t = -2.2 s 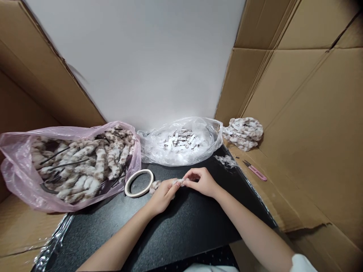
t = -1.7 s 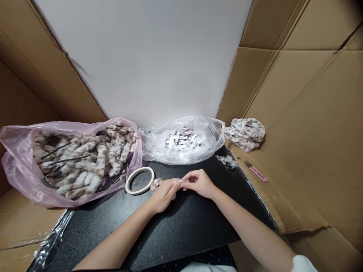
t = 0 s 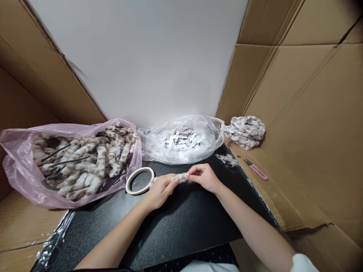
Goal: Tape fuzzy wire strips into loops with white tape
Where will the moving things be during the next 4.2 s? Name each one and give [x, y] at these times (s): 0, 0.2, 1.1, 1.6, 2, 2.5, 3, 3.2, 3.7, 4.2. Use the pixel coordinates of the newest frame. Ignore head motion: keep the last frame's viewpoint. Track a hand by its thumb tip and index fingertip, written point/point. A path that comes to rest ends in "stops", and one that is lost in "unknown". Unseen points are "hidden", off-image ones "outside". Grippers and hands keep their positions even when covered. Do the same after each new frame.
white and brown fuzzy strip: [179, 178] [179, 176] [181, 184] [185, 171] [187, 163] [183, 161] [180, 171] [183, 175] [186, 172] [182, 177]
left hand: [180, 179]/[174, 191] [178, 178]/[173, 190] [184, 184]/[182, 196] [177, 179]/[169, 189] [171, 173]/[162, 183] [165, 168]/[159, 180] [171, 172]/[166, 183] [171, 173]/[164, 184] [168, 175]/[162, 184] [158, 162]/[157, 156]
right hand: [184, 180]/[187, 178] [186, 176]/[189, 175] [184, 190]/[185, 184] [207, 158]/[208, 158] [216, 148]/[220, 149] [205, 155]/[208, 153] [197, 159]/[198, 160] [199, 158]/[200, 160] [219, 150]/[221, 152] [208, 159]/[207, 157]

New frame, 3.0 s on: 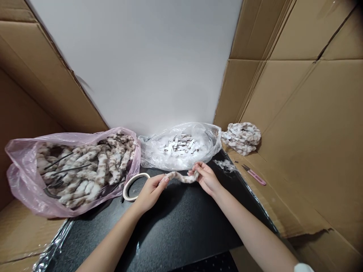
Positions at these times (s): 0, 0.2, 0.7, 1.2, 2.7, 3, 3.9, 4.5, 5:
white and brown fuzzy strip: [179, 177] [181, 181] [185, 178] [181, 184] [179, 181] [176, 179] [175, 180] [174, 188] [173, 214]
left hand: [170, 179]/[165, 190] [170, 180]/[163, 191] [167, 182]/[161, 191] [158, 169]/[156, 163] [152, 173]/[148, 184] [131, 168]/[125, 177] [128, 168]/[122, 177] [138, 167]/[136, 175] [184, 190]/[183, 177]
right hand: [195, 165]/[196, 166] [197, 164]/[199, 166] [216, 156]/[218, 158] [206, 165]/[206, 162] [211, 157]/[207, 170] [219, 155]/[221, 167] [216, 157]/[217, 166] [206, 158]/[207, 164] [193, 169]/[191, 172]

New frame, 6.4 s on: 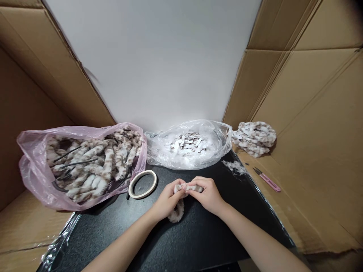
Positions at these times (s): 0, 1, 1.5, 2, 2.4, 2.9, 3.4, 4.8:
white and brown fuzzy strip: [178, 212] [176, 210] [177, 212] [180, 212] [181, 214] [181, 214] [180, 201] [184, 192]
left hand: [188, 186]/[186, 194] [186, 188]/[178, 197] [188, 188]/[184, 197] [186, 184]/[181, 193] [187, 185]/[182, 194] [187, 184]/[184, 194] [188, 186]/[185, 197] [191, 191]/[188, 203]
right hand: [186, 190]/[184, 188] [188, 190]/[187, 188] [187, 191]/[185, 190] [187, 185]/[188, 182] [189, 182]/[186, 180] [187, 183]/[185, 185] [211, 162]/[208, 165] [214, 158]/[214, 161]

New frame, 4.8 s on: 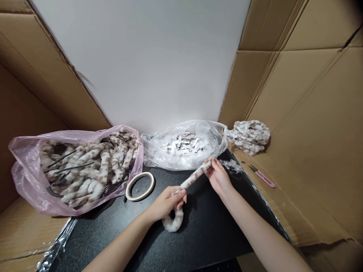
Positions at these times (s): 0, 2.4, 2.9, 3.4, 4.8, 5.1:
white and brown fuzzy strip: [181, 192] [198, 177] [200, 176] [196, 172] [179, 185] [176, 182]
left hand: [188, 191]/[185, 203] [178, 189]/[173, 205] [173, 187]/[169, 201] [168, 177]/[160, 191] [151, 165]/[153, 172] [177, 184]/[174, 196]

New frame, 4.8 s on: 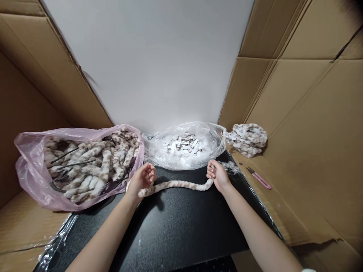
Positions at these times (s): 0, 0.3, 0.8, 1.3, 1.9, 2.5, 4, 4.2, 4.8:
white and brown fuzzy strip: [178, 184] [175, 181] [181, 183] [186, 186] [185, 179] [184, 182] [178, 183] stops
left hand: [152, 163]/[153, 171] [176, 183]/[173, 194] [166, 170]/[168, 182] [177, 179]/[177, 187] [182, 184]/[181, 193] [181, 182]/[181, 193] [179, 180]/[176, 193] [180, 181]/[178, 195] [182, 188]/[179, 201]
right hand: [209, 161]/[210, 168] [184, 188]/[182, 181] [161, 230]/[160, 229] [177, 188]/[177, 177] [182, 181]/[184, 181] [176, 190]/[182, 189] [178, 189]/[180, 185] [177, 190]/[179, 187] [180, 195]/[182, 192]

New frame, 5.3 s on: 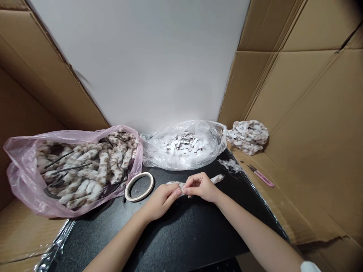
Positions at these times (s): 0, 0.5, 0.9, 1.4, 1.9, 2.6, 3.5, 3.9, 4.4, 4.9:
white and brown fuzzy strip: [180, 186] [178, 189] [168, 193] [166, 176] [165, 186] [179, 195] [191, 192] [191, 192] [188, 203] [189, 202]
left hand: [182, 190]/[185, 200] [170, 180]/[165, 195] [139, 164]/[141, 178] [121, 163]/[124, 172] [127, 161]/[130, 171] [167, 173]/[166, 185] [170, 177]/[173, 184] [170, 177]/[175, 184] [176, 180]/[176, 190] [177, 182]/[182, 188]
right hand: [183, 195]/[184, 192] [173, 204]/[171, 188] [172, 199]/[173, 200] [191, 173]/[192, 177] [193, 170]/[190, 175] [178, 198]/[177, 187] [187, 150]/[188, 146] [190, 145]/[191, 146] [180, 174]/[180, 179] [176, 182]/[176, 179]

